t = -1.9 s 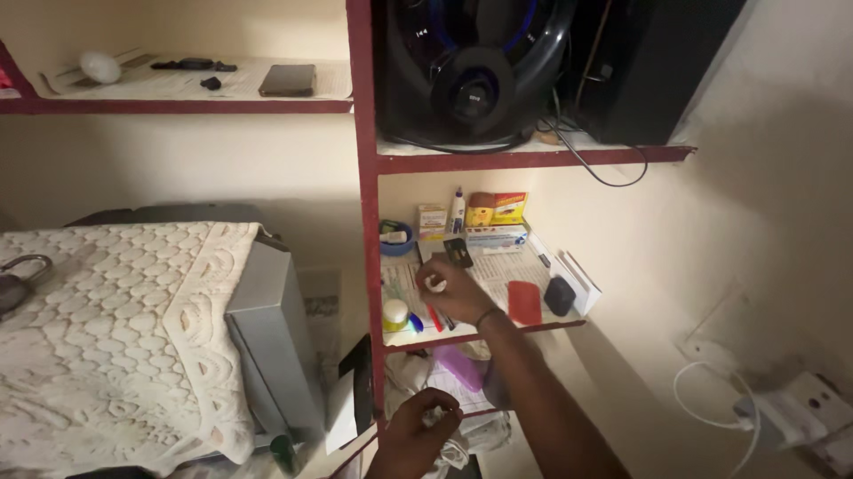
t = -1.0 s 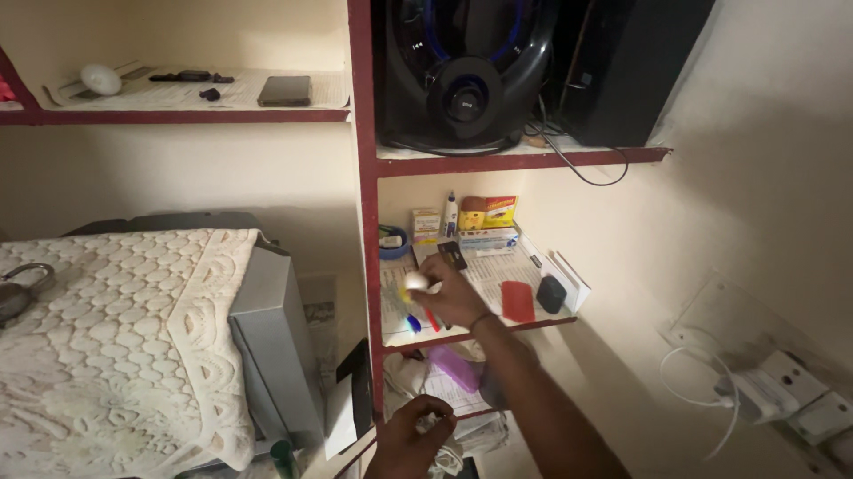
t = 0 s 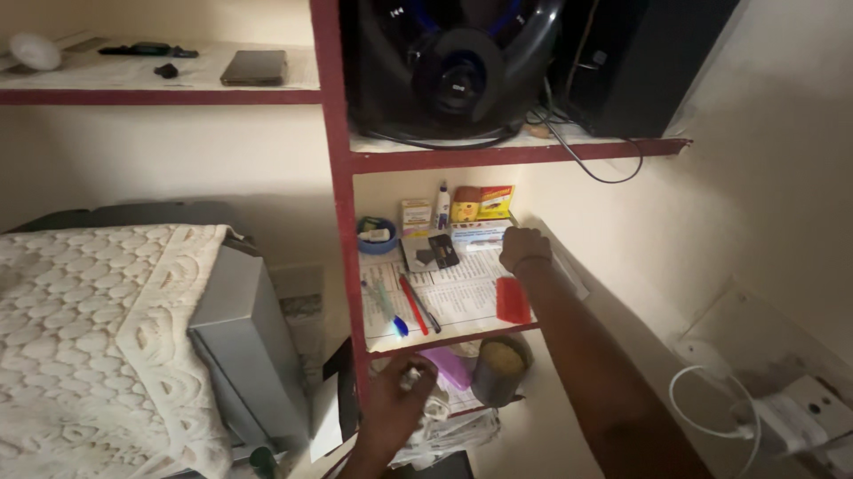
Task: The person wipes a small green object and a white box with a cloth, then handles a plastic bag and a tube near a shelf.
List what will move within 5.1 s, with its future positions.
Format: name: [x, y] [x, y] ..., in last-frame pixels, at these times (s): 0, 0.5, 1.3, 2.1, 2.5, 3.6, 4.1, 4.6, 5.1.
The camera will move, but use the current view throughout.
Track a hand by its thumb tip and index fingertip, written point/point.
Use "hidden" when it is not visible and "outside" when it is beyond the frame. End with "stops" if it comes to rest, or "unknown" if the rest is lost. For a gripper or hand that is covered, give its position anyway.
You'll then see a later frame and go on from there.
red comb: [512, 301] [512, 301] [512, 301] [512, 301] [512, 301] [512, 294] [425, 302] [410, 302] [417, 299]
blue-capped pen: [391, 311] [391, 311] [374, 318] stops
red pen: [413, 306] [413, 306] [382, 311] stops
black pen: [425, 307] [425, 307] [389, 304] [391, 317] [387, 320] [386, 313] stops
white box with black picture: [574, 278] [574, 278] [574, 278] [574, 278] [574, 278] [574, 278] [574, 278] [574, 278] [560, 289]
white cloth: [431, 399] [422, 388] [398, 405] [401, 414] [408, 420] [420, 425] [418, 424] [406, 425] [412, 435]
left hand: [433, 372]/[432, 369] [417, 360]/[420, 363] [389, 384]/[393, 383] [395, 388]/[398, 390] [401, 394]/[403, 393] [417, 397]/[420, 399] [414, 399]/[415, 401] [399, 402]/[401, 402] [411, 408]/[412, 410]
right hand: [509, 250]/[512, 243] [435, 278]/[444, 278] [384, 307]/[396, 310] [396, 313]/[393, 303] [386, 337]/[391, 314] [482, 311]/[503, 307] [434, 319]/[432, 309] [423, 318]/[411, 300] [538, 308]/[559, 315]

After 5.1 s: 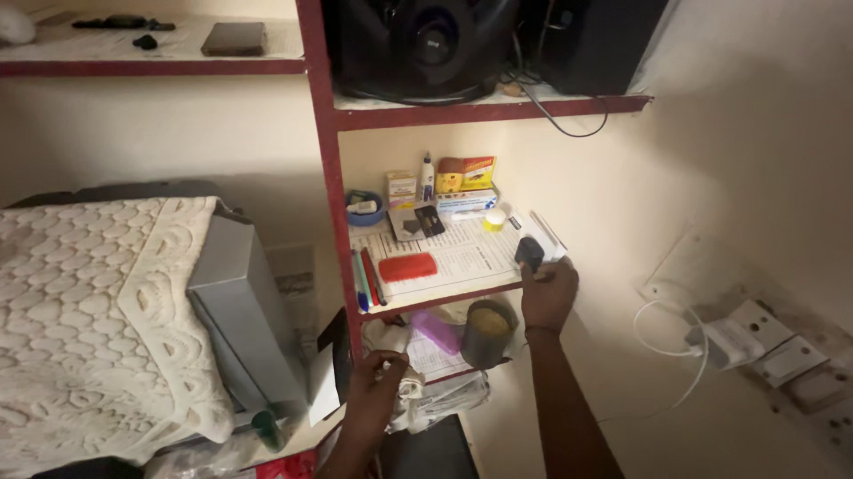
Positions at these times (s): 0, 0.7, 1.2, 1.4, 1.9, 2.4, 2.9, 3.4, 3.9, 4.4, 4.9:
white cloth: [407, 387] [396, 395] [407, 388] [407, 380] [416, 408] [421, 426] outside outside outside outside [315, 474]
left hand: [404, 362]/[406, 365] [390, 370]/[391, 369] [396, 365]/[400, 367] [382, 354]/[386, 348] [401, 403]/[404, 368] [389, 415]/[381, 401] [323, 459]/outside outside outside outside [276, 450]/[260, 442]
right hand: [522, 267]/[541, 273] [521, 257]/[533, 263] [480, 290]/[495, 295] [442, 335]/[441, 328] [421, 400]/[423, 395] [423, 442]/[417, 418] outside outside outside outside [320, 477]/[330, 446]

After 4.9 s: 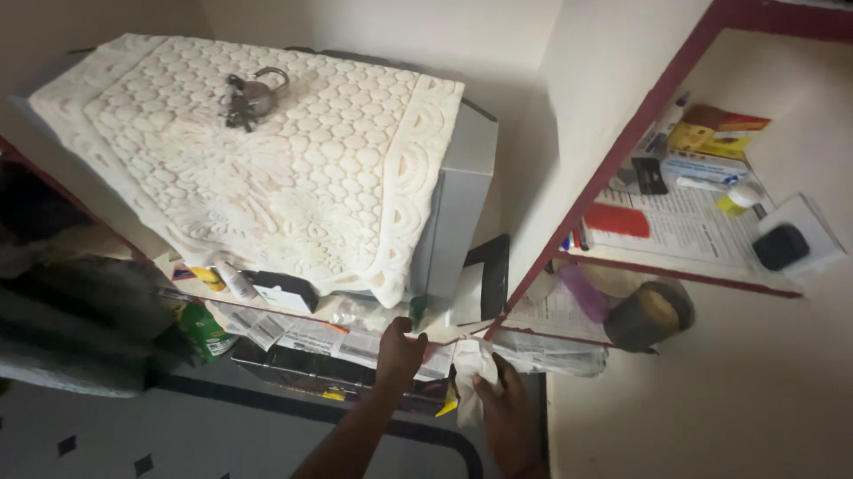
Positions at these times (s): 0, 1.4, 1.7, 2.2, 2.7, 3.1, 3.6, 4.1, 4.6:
white cloth: [472, 374] [440, 373] [462, 364] [344, 362] [332, 366] [361, 355] [366, 356] [385, 350] [393, 335]
green spray can: [416, 313] hidden [432, 382] [369, 313] [359, 317] [359, 316] [376, 379] [383, 374] [391, 374]
left hand: [424, 336]/[410, 324] [439, 389]/[444, 352] [413, 372]/[435, 368] [335, 302]/[373, 313] [333, 310]/[364, 316] [345, 306]/[351, 299] [366, 337]/[378, 308] [375, 336]/[395, 305] [385, 338]/[396, 305]
right hand: [478, 379]/[487, 356] [445, 349]/[447, 334] [455, 333]/[445, 316] [354, 392]/[343, 368] [344, 386]/[341, 372] [371, 361]/[383, 337] [380, 349]/[375, 320] [397, 342]/[386, 321] [406, 331]/[397, 311]

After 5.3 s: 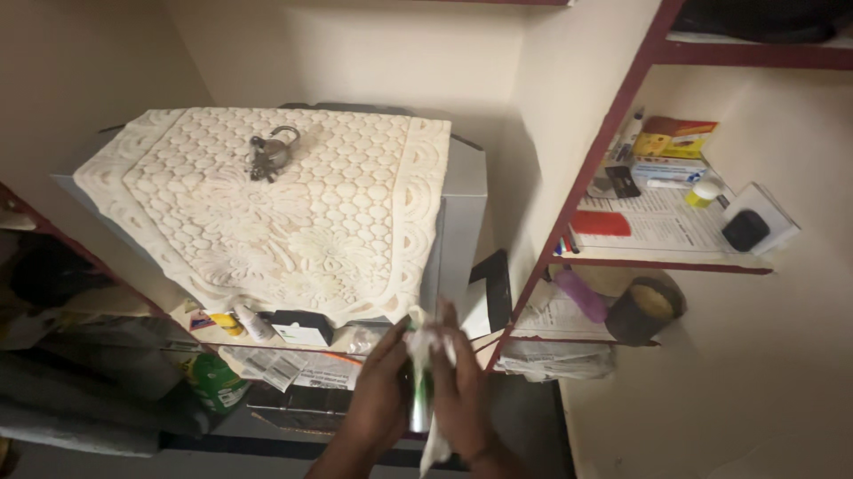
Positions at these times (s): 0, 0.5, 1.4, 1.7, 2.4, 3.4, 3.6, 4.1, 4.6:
white cloth: [429, 359] [412, 363] [345, 444] [313, 456] outside outside outside outside outside
green spray can: [421, 387] [405, 404] [354, 443] [319, 457] [274, 462] outside outside outside [272, 458]
left hand: [406, 337]/[419, 316] [398, 352]/[410, 323] [329, 396]/[356, 369] [303, 408]/[335, 387] [252, 443]/[279, 409] [254, 455]/[274, 422] [250, 454]/[259, 410] [277, 458]/[300, 420] [277, 435]/[272, 405]
right hand: [432, 348]/[420, 331] [419, 345]/[412, 334] [357, 423]/[359, 409] [323, 442]/[321, 436] outside/[262, 452] [272, 457]/[277, 440] outside/[261, 472] [291, 434]/[298, 412] [329, 467]/[316, 472]

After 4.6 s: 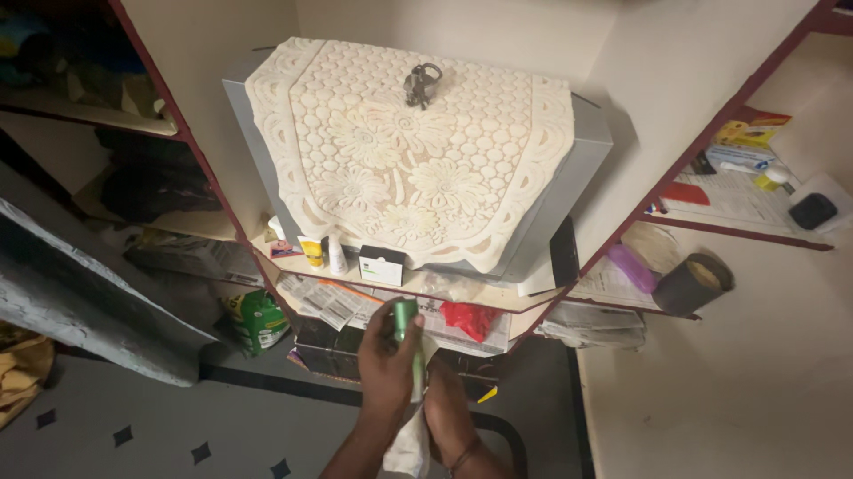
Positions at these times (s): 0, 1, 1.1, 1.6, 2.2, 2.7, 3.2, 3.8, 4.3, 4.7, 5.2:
white cloth: [412, 426] [444, 369] [439, 357] [432, 355] [434, 356] [464, 356] [425, 387] [444, 377] [464, 385] [453, 351] [453, 388]
green spray can: [408, 339] [416, 335] [414, 336] [411, 337] [411, 339] [422, 338] [402, 322] [435, 329] [409, 352] [435, 409] [432, 396]
left hand: [417, 319]/[404, 300] [392, 306]/[405, 306] [395, 309]/[408, 316] [383, 309]/[394, 307] [389, 312]/[402, 312] [409, 303]/[401, 281] [396, 304]/[388, 290] [439, 326]/[443, 311] [385, 305]/[417, 319] [435, 362]/[444, 363] [445, 403]/[440, 380]
right hand: [430, 366]/[414, 372] [455, 340]/[458, 334] [431, 349]/[443, 333] [425, 354]/[418, 334] [428, 354]/[426, 335] [499, 323]/[467, 310] [423, 366]/[423, 346] [456, 352]/[447, 343] [485, 358]/[464, 349] [467, 354]/[461, 340] [448, 366]/[444, 370]

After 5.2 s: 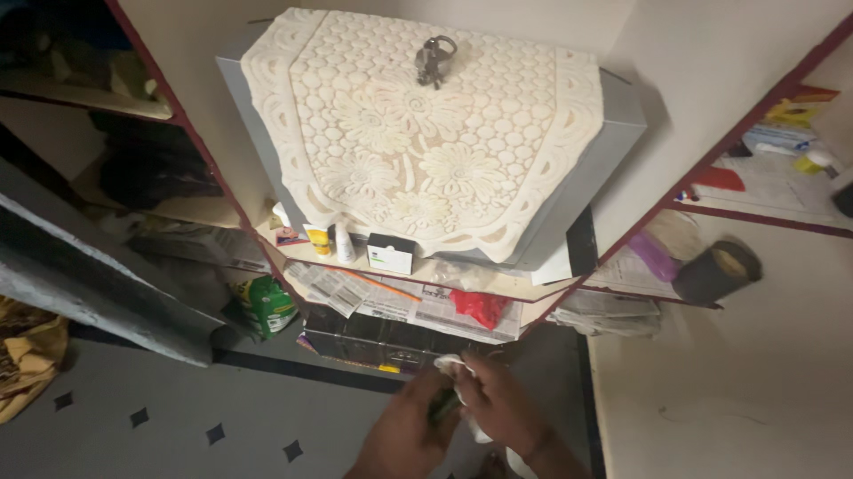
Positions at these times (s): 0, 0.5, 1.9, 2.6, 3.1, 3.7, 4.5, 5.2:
white cloth: [464, 392] [485, 386] [475, 352] [495, 382] [523, 386] [608, 387] [684, 363] [661, 383]
green spray can: [443, 404] [433, 398] [453, 379] [467, 382] [506, 396] [548, 384] [667, 387] [688, 390]
left hand: [456, 412]/[451, 388] [441, 378]/[440, 362] [466, 386]/[450, 359] [485, 394]/[476, 368] [514, 413]/[507, 375] [538, 352]/[561, 385] [681, 412]/[683, 363] [694, 366]/[689, 362]
right hand: [459, 370]/[455, 373] [503, 353]/[492, 349] [480, 357]/[486, 336] [509, 349]/[497, 333] [506, 398]/[510, 364] [605, 382]/[612, 357] [694, 370]/[663, 354] [658, 385]/[633, 379]

